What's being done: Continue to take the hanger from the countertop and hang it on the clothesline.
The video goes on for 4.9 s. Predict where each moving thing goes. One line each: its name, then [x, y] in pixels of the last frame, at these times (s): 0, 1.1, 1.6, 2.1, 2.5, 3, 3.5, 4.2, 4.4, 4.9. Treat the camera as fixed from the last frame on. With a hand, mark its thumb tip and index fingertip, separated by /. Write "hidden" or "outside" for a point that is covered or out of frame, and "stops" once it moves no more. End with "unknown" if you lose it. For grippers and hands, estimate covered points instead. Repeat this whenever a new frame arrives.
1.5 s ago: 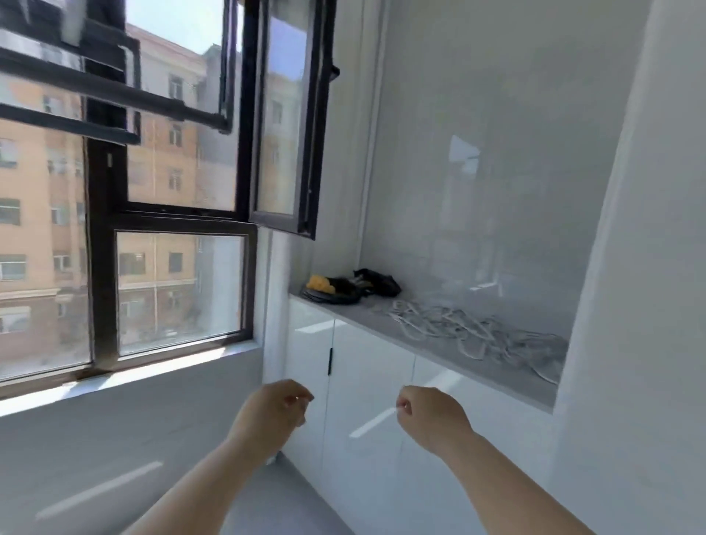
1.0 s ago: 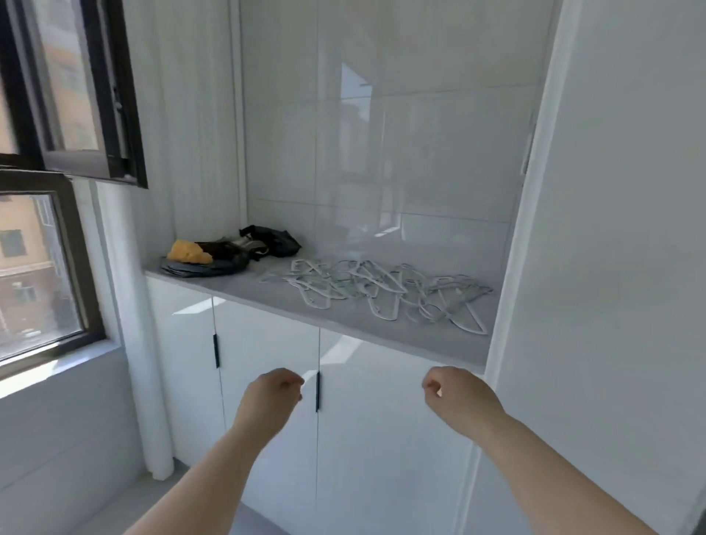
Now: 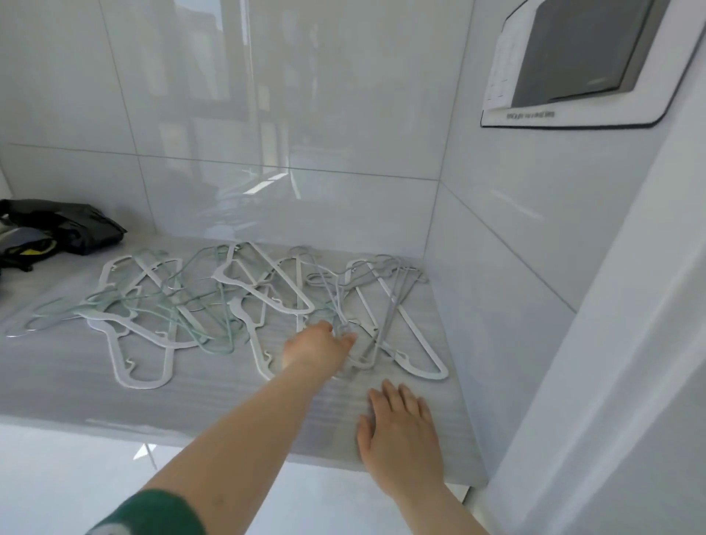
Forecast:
gray notched wire hanger: [334, 312] [290, 242] [19, 405] hidden hidden hidden hidden hidden hidden hidden
left hand: [349, 330]/[327, 330] [172, 288]/[186, 304] unknown
right hand: [354, 452]/[368, 430] [369, 413]/[375, 384] [168, 250]/[163, 246] unknown

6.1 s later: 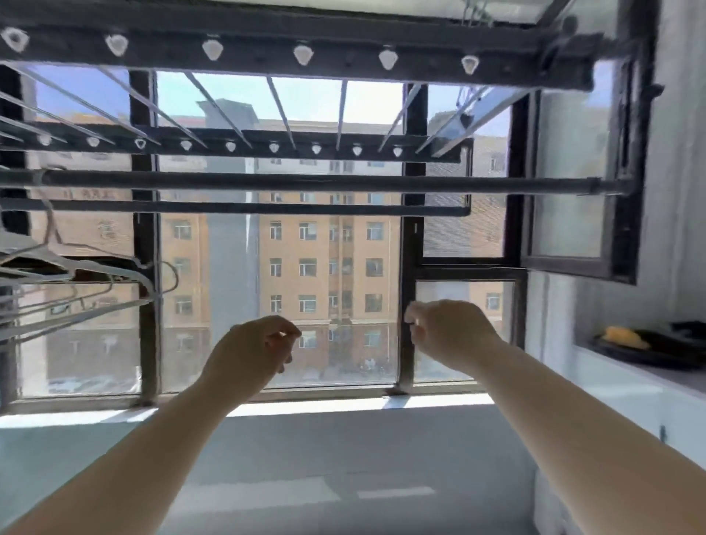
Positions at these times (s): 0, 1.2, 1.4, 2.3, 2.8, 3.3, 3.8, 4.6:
left hand: [290, 333]/[305, 340] outside outside outside outside outside outside outside
right hand: [408, 312]/[401, 309] outside outside outside outside outside outside outside

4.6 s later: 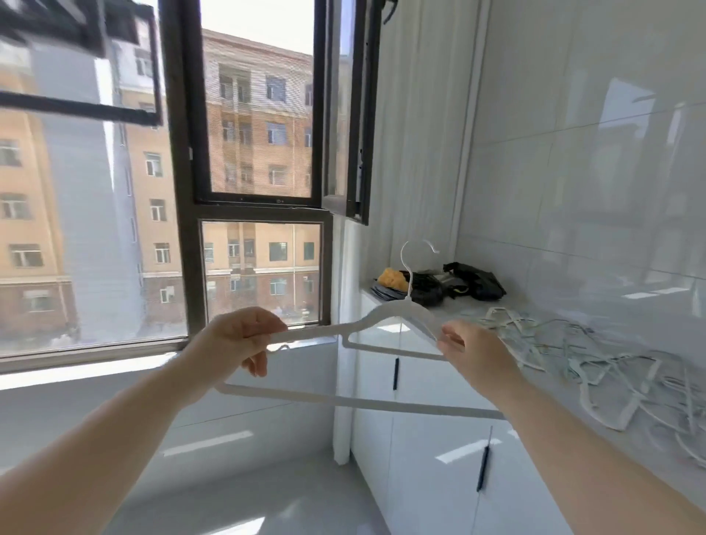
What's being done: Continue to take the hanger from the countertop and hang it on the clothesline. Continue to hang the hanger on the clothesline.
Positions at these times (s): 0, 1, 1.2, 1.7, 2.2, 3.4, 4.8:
right hand: [436, 335]/[434, 332] outside unknown

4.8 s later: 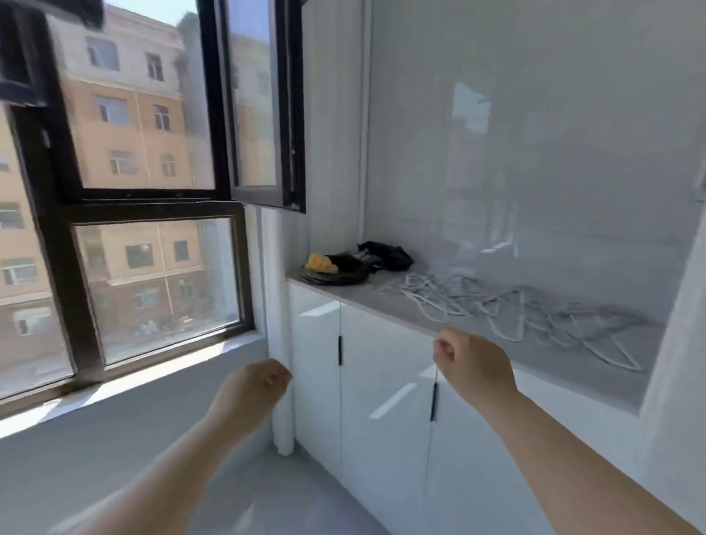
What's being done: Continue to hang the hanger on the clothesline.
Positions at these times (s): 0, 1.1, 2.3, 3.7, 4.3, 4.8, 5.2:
pale green wire hanger: hidden [462, 290] [460, 284] [354, 304] outside hidden hidden
left hand: [283, 375]/[291, 385] [452, 318]/[455, 319] [432, 293]/[435, 292] [259, 335]/[274, 340] unknown
right hand: [437, 334]/[439, 343] [520, 353]/[521, 360] [523, 352]/[524, 364] [352, 276]/[369, 287] outside unknown

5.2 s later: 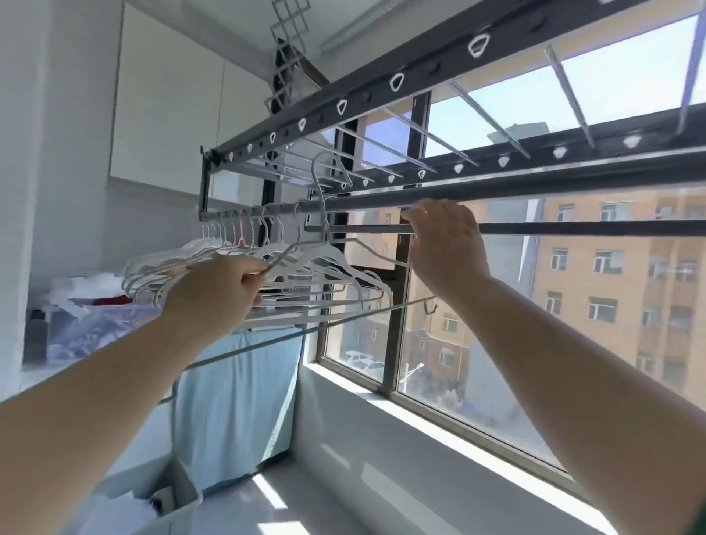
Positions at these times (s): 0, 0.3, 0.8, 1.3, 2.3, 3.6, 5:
pale green wire hanger: [320, 289] [332, 272] [329, 292] [334, 298] stops
left hand: [261, 269]/[271, 266] [282, 257]/[292, 261] [289, 277]/[298, 273] [293, 278]/[302, 279] [285, 271]/[289, 281] unknown
right hand: [424, 234]/[406, 208] [422, 221]/[411, 197] [419, 217]/[415, 189] [418, 224]/[415, 189] [420, 226]/[416, 186] unknown

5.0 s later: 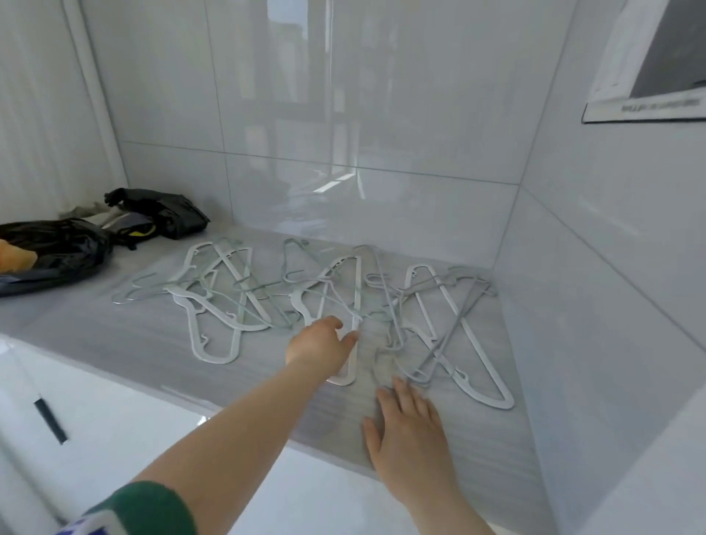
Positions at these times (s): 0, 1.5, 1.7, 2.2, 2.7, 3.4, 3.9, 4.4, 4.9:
gray notched wire hanger: [370, 300] [261, 301] [212, 392] hidden hidden hidden hidden hidden hidden
left hand: [354, 326]/[338, 323] [100, 346]/[134, 349] outside unknown
right hand: [353, 427]/[375, 390] [371, 424]/[377, 382] [328, 345]/[336, 288] unknown

